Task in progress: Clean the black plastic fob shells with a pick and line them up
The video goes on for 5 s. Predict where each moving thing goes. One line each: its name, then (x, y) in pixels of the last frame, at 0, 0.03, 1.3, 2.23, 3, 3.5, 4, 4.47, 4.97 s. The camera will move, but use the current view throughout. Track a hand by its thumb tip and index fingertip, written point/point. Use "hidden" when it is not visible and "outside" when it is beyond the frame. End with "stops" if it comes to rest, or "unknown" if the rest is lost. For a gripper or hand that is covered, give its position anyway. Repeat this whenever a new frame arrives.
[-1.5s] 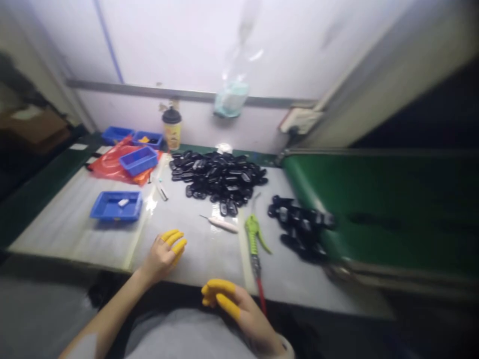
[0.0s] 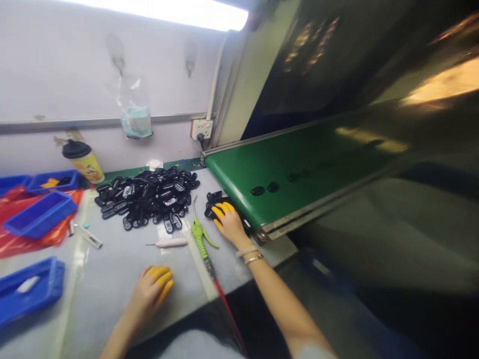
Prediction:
white-handled metal pick: (170, 242) (170, 242) (170, 242) (162, 244) (159, 303) (160, 302) (158, 311) stops
black plastic fob shell: (257, 190) (257, 190) hidden (149, 281) (143, 305) (145, 306) (144, 310) (145, 314) (144, 315)
left hand: (166, 282)/(173, 276) (166, 282)/(172, 276) (164, 276)/(172, 269) (152, 279)/(142, 265) (143, 298)/(133, 286) (145, 295)/(136, 286) stops
right hand: (215, 219)/(212, 208) (215, 218)/(213, 207) (254, 192)/(252, 192) (165, 249)/(160, 245) (158, 303)/(155, 298) (158, 302)/(155, 295) (157, 310)/(157, 307) (153, 311)/(156, 315) (152, 311)/(151, 302)

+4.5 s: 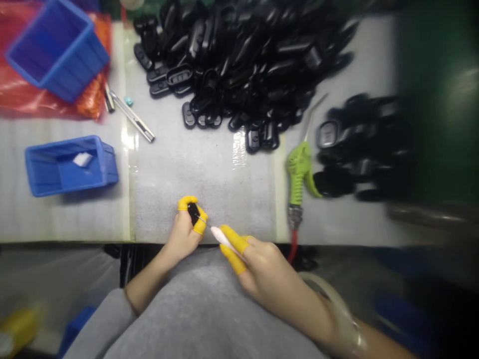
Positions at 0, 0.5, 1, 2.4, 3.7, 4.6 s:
white-handled metal pick: (219, 234) (219, 235) (219, 234) (234, 237) (224, 235) (220, 238)
right hand: (228, 249)/(223, 242) (227, 248)/(218, 229) (230, 246)/(219, 230) (240, 247)/(230, 230) (230, 242)/(228, 234) (225, 246)/(224, 238)

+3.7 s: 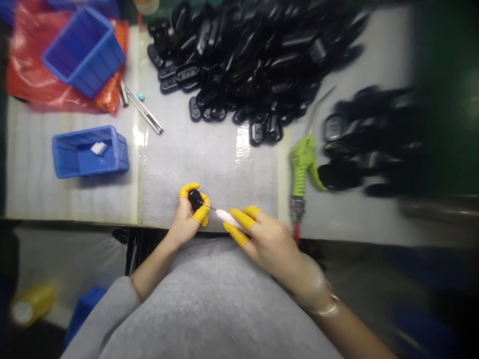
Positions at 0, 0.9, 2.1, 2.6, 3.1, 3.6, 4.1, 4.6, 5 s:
white-handled metal pick: (224, 216) (220, 220) (243, 210) (334, 181) outside (326, 191) (248, 221) stops
black plastic fob shell: (195, 199) (195, 202) (195, 203) (161, 190) (154, 187) (147, 184) stops
black plastic fob shell: hidden hidden hidden outside outside (358, 178) (223, 207) (221, 204) (221, 203)
left hand: (211, 205)/(197, 189) (205, 204)/(197, 192) (207, 206)/(195, 190) (175, 196)/(165, 186) unknown
right hand: (229, 223)/(228, 219) (224, 227)/(225, 222) (244, 219)/(239, 202) (326, 181)/(327, 175) outside (313, 186)/(313, 166) (258, 229)/(250, 215) (253, 229)/(251, 225) (253, 228)/(249, 225)

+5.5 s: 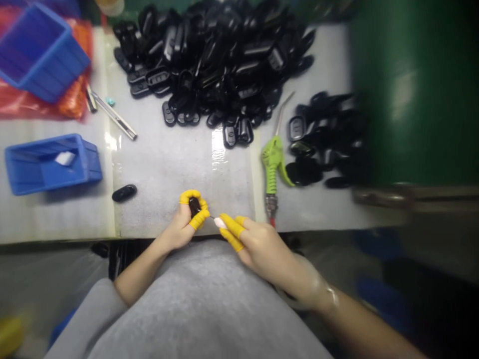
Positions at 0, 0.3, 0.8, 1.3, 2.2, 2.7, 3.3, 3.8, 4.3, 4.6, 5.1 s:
white-handled metal pick: (219, 222) (217, 222) (219, 224) (220, 225) (214, 222) (239, 219) outside outside (242, 226) (226, 226) (226, 224)
black plastic fob shell: (195, 206) (192, 207) (193, 207) (193, 208) (191, 204) (188, 202) (145, 194) (124, 185) (118, 193) stops
black plastic fob shell: hidden hidden hidden hidden hidden hidden hidden outside (203, 215) (196, 214) (199, 212)
left hand: (206, 212)/(199, 199) (204, 210)/(197, 197) (207, 214)/(197, 198) (207, 214)/(199, 200) (203, 211)/(194, 198) (205, 215)/(192, 195) (163, 201)/(156, 190) (140, 193)/(120, 183) (216, 218)/(203, 197) (212, 216)/(199, 197) (213, 215)/(203, 197)
right hand: (224, 230)/(217, 224) (220, 226)/(214, 231) (224, 232)/(217, 223) (223, 229)/(223, 236) (218, 231)/(213, 225) (243, 227)/(233, 215) outside outside (226, 232)/(224, 214) (231, 233)/(226, 219) (231, 230)/(232, 227)

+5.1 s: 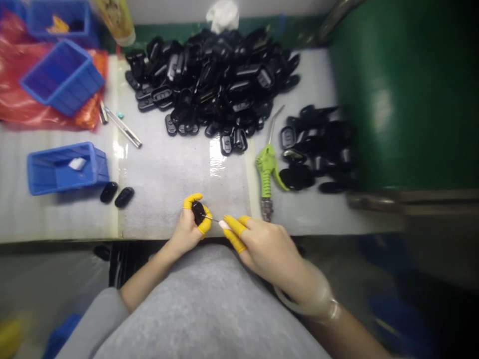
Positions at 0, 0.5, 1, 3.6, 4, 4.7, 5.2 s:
white-handled metal pick: (222, 224) (219, 224) (217, 224) hidden (253, 243) (217, 223) (217, 223)
black plastic fob shell: (198, 212) (197, 211) (197, 212) (123, 194) stops
black plastic fob shell: hidden hidden hidden hidden (207, 223) (194, 207) (193, 210)
left hand: (211, 216)/(202, 199) (208, 214)/(200, 202) (208, 214)/(201, 202) (187, 220)/(187, 202) (212, 214)/(209, 194) (206, 213)/(197, 190) (204, 213)/(198, 196)
right hand: (227, 230)/(229, 228) (223, 231)/(221, 222) (224, 232)/(220, 220) unknown

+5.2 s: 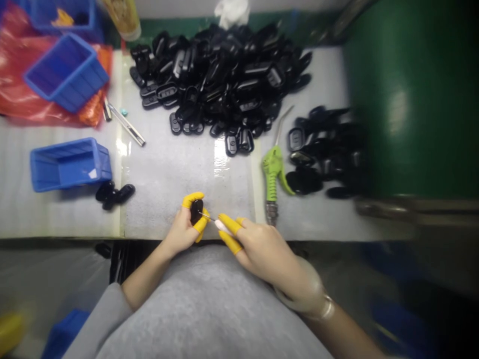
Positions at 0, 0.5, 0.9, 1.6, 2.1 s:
right hand: (223, 231)/(220, 221) (221, 231)/(226, 234) (220, 232)/(218, 232) (217, 232)/(213, 230) (216, 232)/(212, 227)

